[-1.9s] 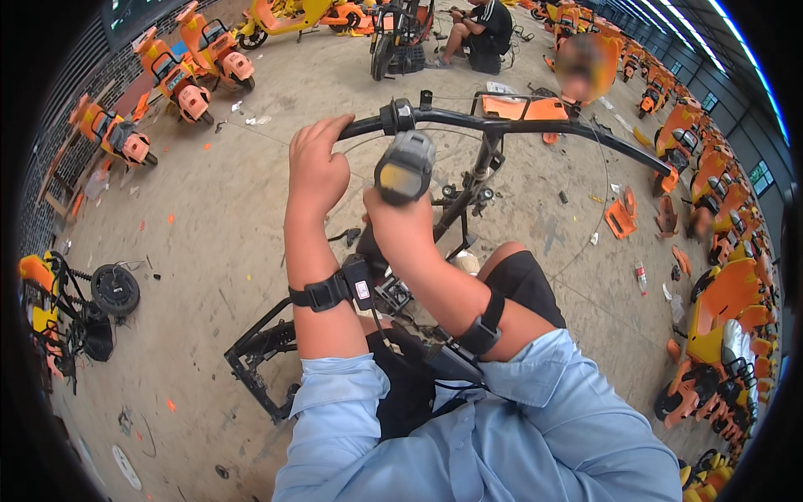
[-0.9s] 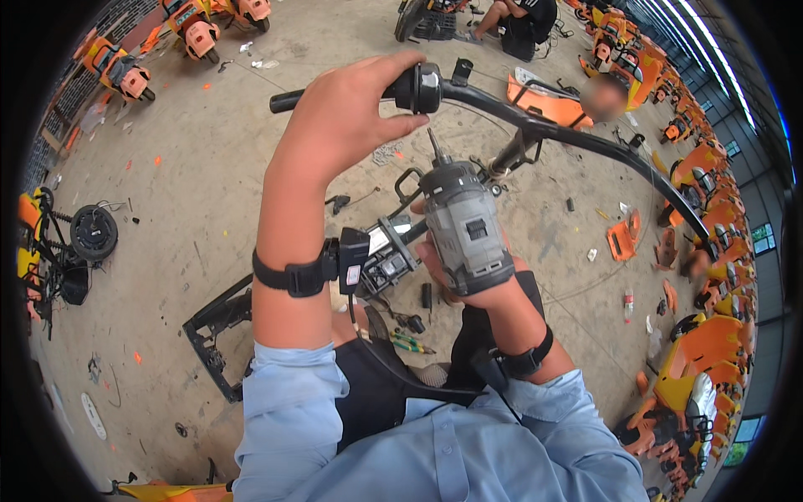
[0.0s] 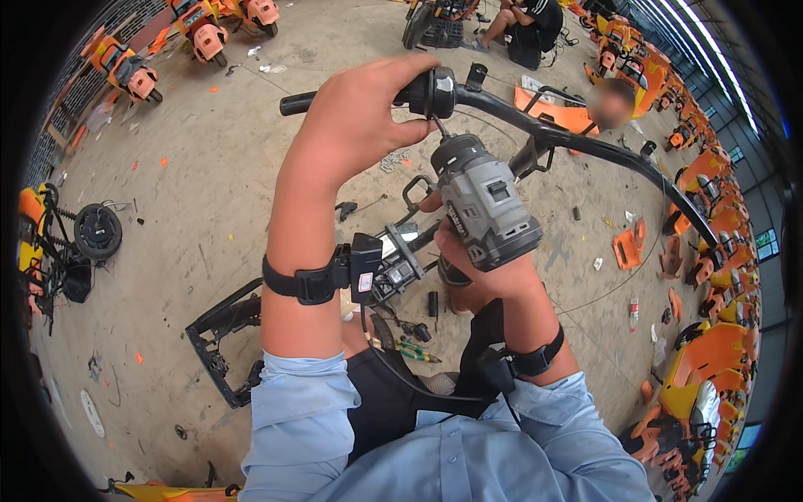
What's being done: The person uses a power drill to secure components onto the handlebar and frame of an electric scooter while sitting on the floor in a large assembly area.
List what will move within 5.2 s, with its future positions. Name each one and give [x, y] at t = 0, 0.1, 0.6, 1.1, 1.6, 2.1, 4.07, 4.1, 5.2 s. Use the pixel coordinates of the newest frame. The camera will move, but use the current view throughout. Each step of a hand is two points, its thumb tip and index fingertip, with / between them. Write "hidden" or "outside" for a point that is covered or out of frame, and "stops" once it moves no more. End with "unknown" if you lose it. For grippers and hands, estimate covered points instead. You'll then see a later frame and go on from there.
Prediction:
gray cordless power drill: [484, 203] [489, 200] [465, 204] [528, 162] [437, 199] [397, 198] [396, 198] [388, 197] [353, 196]
black scooter handlebar: [546, 132] [545, 131] [544, 132] [552, 132] [545, 133] [544, 129] [551, 126] [550, 125] [541, 113]
left hand: [422, 123]/[433, 65] [422, 123]/[433, 65] [426, 122]/[438, 64] [436, 122]/[441, 67] [437, 122]/[438, 66] [404, 116]/[436, 60] [381, 107]/[430, 65] [378, 107]/[429, 66] [400, 60]/[429, 73]
right hand: [440, 237]/[435, 198] [445, 236]/[438, 198] [454, 242]/[466, 161] [503, 219]/[477, 157] [394, 237]/[428, 179] [352, 213]/[393, 179] [351, 211]/[373, 184] [341, 207]/[368, 181] [371, 190]/[339, 163]

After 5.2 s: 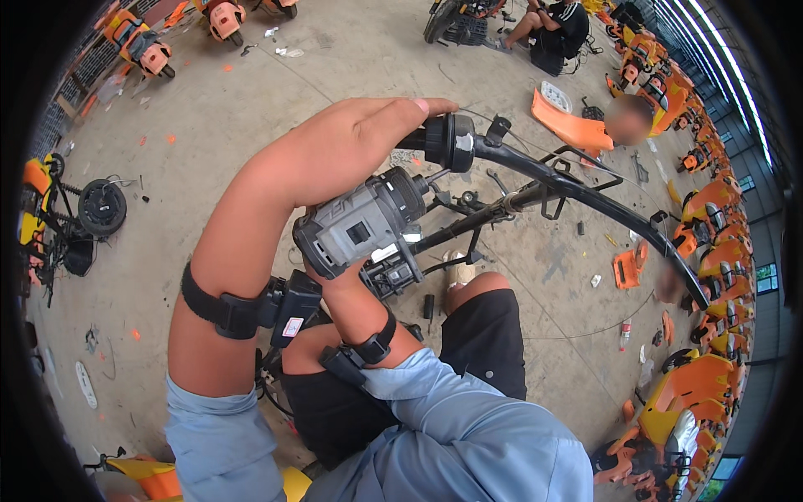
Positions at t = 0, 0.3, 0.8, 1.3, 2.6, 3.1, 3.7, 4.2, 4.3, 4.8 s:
gray cordless power drill: [359, 222] [363, 215] [422, 216] [492, 268] [470, 251] [504, 251] [457, 254] [427, 174] [419, 168] [425, 157]
black scooter handlebar: [558, 182] [563, 181] [565, 192] [559, 191] [560, 194] [552, 195] [537, 193] [543, 194] [543, 194] [548, 162]
left hand: [417, 106]/[447, 112] [421, 105]/[443, 113] [413, 98]/[439, 111] [429, 153]/[439, 114] [421, 143]/[427, 119] [432, 137]/[435, 122] [416, 139]/[433, 115] [390, 290]/[390, 209] [415, 269]/[407, 205] [436, 219]/[425, 209]
right hand: [378, 216]/[347, 189] [399, 212]/[351, 180] [366, 180]/[381, 174] [442, 254]/[458, 237] [419, 280]/[440, 230] [443, 290]/[449, 266] [379, 268]/[398, 258] [341, 210]/[370, 198] [352, 225]/[391, 179] [474, 34]/[471, 64]

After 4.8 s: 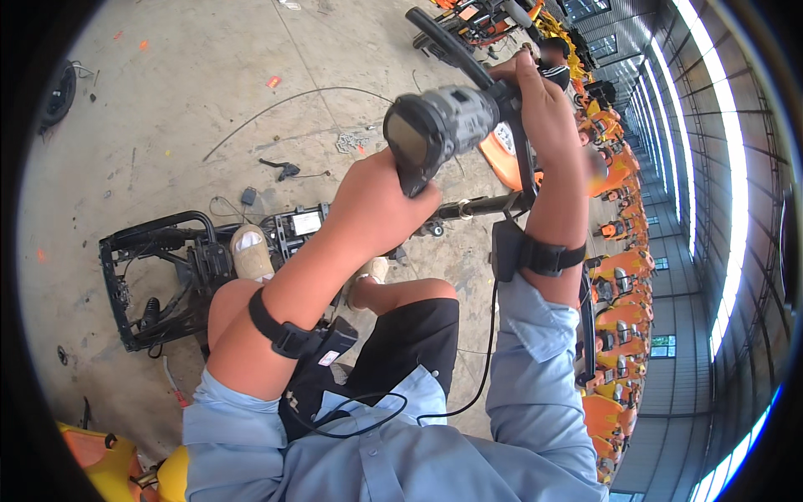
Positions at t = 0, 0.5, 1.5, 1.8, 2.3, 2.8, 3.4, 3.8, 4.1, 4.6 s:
gray cordless power drill: [437, 132] [398, 166] [427, 210] [438, 213] [467, 210] [484, 212] [403, 156] [416, 139] [420, 134] [438, 171]
black scooter handlebar: [528, 176] [524, 192] [539, 195] [540, 198] [543, 201] [543, 203] [545, 219] [555, 224] stops
left hand: [427, 188]/[414, 178] [379, 219]/[380, 191] [394, 243]/[379, 220] [401, 252]/[388, 225] [427, 248]/[414, 232] [423, 249]/[422, 234] [397, 226]/[388, 203] [400, 221]/[401, 204] [402, 218]/[402, 197] [407, 224]/[416, 196]
right hand: [522, 58]/[497, 78] [498, 86]/[466, 103] [486, 99]/[464, 108] [492, 100]/[470, 114] [500, 95]/[472, 101] [504, 89]/[465, 98] [507, 107]/[475, 112] [525, 124]/[486, 124] [522, 127]/[487, 134] [534, 142]/[497, 146]

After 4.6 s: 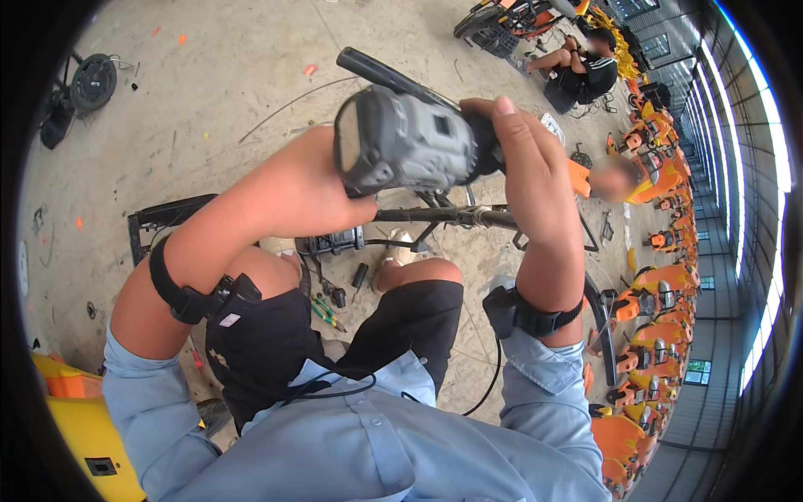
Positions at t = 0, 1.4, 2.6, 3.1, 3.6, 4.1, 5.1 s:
gray cordless power drill: [404, 143] [414, 192] [475, 199] [475, 192] [425, 179] [376, 109] [389, 221]
black scooter handlebar: [542, 207] [515, 176] [525, 182] [533, 184] [518, 171] [500, 162] [483, 169]
left hand: [367, 197]/[383, 170] [413, 237]/[403, 194] [406, 217]/[399, 205] [416, 223]/[408, 195] [398, 209]/[398, 172] [342, 178]/[384, 173] [355, 248]/[394, 216]
right hand: [505, 103]/[474, 114] [492, 70]/[457, 82] [493, 77]/[462, 79] [496, 82]/[469, 75] [494, 80]/[473, 73] [501, 83]/[471, 79] [517, 121]/[478, 108]

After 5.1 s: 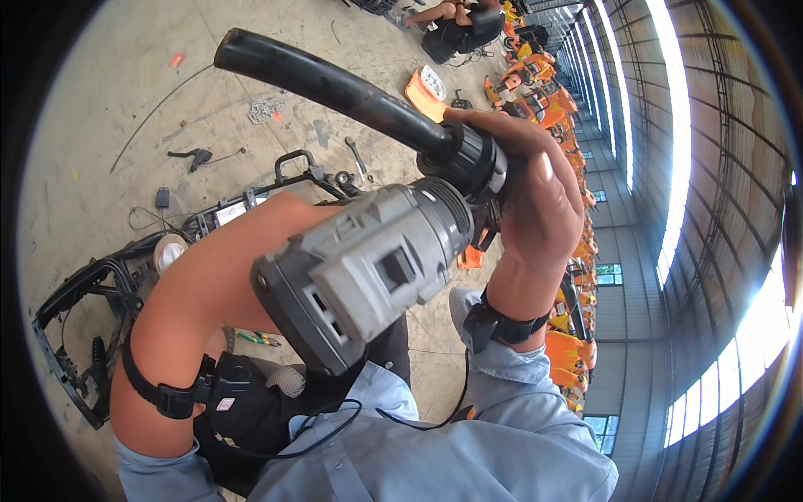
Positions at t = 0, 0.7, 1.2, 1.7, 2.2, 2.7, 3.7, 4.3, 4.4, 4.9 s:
gray cordless power drill: [366, 270] [375, 229] [418, 270] [432, 258] [385, 247] [413, 260] [425, 225] [440, 198] [441, 201] [410, 222]
black scooter handlebar: [502, 207] [536, 204] [519, 203] [518, 192] [518, 201] [518, 195] [503, 188] [508, 182] [510, 183] [497, 188]
left hand: [338, 318]/[368, 260] [387, 308]/[415, 268] [431, 325]/[408, 272] [402, 304]/[369, 249] [401, 306]/[397, 251] [434, 307]/[417, 249] [453, 273]/[406, 238] [426, 248]/[392, 218] [422, 249]/[389, 216] [381, 250]/[360, 216]
right hand: [555, 160]/[477, 119] [545, 117]/[469, 101] [542, 120]/[469, 106] [551, 121]/[477, 98] [533, 129]/[469, 113] [536, 112]/[467, 98] [507, 73]/[442, 74] [494, 61]/[443, 59] [494, 61]/[443, 58] [465, 68]/[437, 63]

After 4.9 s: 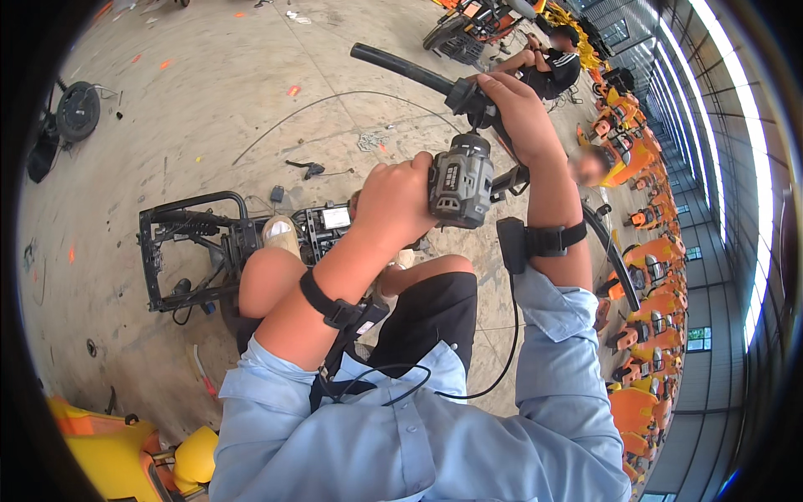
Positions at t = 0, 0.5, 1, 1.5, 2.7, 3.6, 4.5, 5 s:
gray cordless power drill: [460, 183] [436, 171] [452, 172] [446, 182] [437, 180] [399, 177] [413, 182] [418, 179]
black scooter handlebar: [527, 163] [525, 163] [524, 162] [522, 164] [525, 164] [522, 161] [529, 174] [564, 168]
left hand: [440, 204]/[425, 175] [435, 203]/[431, 185] [453, 209]/[453, 190] [444, 214]/[446, 199] [444, 205]/[438, 174] [425, 188]/[418, 170] [421, 202]/[422, 170] [431, 198]/[414, 169]
right hand: [484, 78]/[471, 79] [489, 84]/[478, 86] [504, 91]/[487, 86] [492, 98]/[486, 89] [482, 91]/[475, 89] [464, 91]/[460, 87] [471, 55]/[444, 79] [523, 216]/[535, 170]

